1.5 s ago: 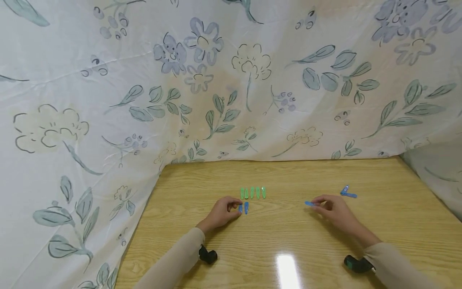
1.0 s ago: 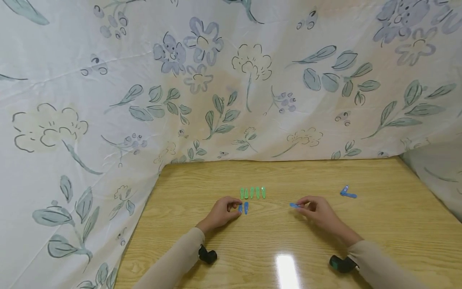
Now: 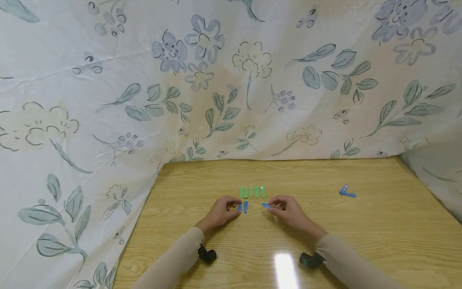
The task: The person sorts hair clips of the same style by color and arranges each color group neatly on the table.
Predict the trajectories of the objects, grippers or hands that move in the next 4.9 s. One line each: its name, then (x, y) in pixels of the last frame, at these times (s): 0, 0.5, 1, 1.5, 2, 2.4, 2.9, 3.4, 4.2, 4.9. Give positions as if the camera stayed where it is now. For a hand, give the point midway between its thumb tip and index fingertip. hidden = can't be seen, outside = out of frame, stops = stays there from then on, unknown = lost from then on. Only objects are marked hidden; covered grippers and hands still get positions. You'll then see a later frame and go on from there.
blue hair clip: (267, 206) (260, 204) (254, 204) (254, 205) stops
right hand: (269, 209) (262, 206) (257, 207) (256, 202) (253, 204) (253, 206) (253, 206) (253, 205) (253, 207) (256, 205)

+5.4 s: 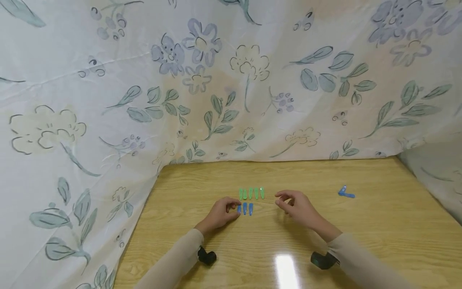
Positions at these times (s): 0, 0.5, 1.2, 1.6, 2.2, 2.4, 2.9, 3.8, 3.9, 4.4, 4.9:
blue hair clip: (348, 195) (348, 195) (348, 195) (348, 195) (348, 194) (348, 194) (352, 192) (349, 188) (348, 189) (330, 194) (313, 198)
right hand: (277, 200) (310, 196) (343, 195) (357, 195) (354, 195) (354, 195) (360, 193) (352, 183) (348, 183) (331, 187) (314, 195)

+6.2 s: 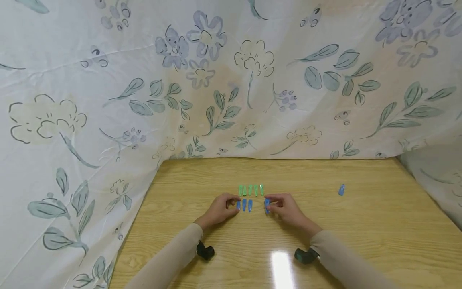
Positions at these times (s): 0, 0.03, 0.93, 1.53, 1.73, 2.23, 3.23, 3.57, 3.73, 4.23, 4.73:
blue hair clip: (267, 206) (266, 206) (257, 206) stops
right hand: (268, 203) (267, 203) (258, 204) (258, 204) (258, 203) (257, 205) (264, 204) (274, 203) (281, 202) (306, 200) (329, 194)

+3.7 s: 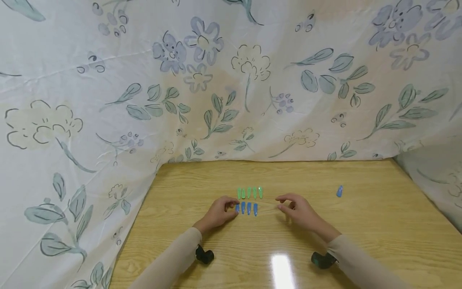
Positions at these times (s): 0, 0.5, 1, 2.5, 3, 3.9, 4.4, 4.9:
blue hair clip: (340, 191) (340, 191) (340, 191) (340, 192) (341, 185) (329, 190) (319, 194) (310, 196)
right hand: (279, 204) (304, 202) (326, 196) (340, 194) (344, 182) (331, 187) (321, 192) (311, 195)

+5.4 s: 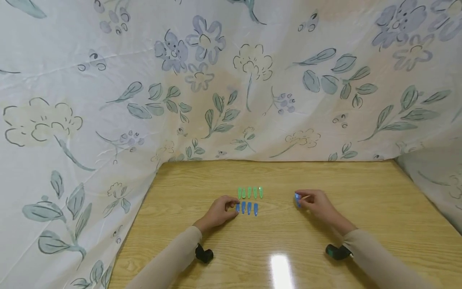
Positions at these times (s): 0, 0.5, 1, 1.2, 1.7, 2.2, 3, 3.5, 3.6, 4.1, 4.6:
blue hair clip: (297, 200) (286, 205) (273, 206) (269, 208) (264, 208) stops
right hand: (299, 198) (287, 203) (274, 205) (270, 206) (265, 207) stops

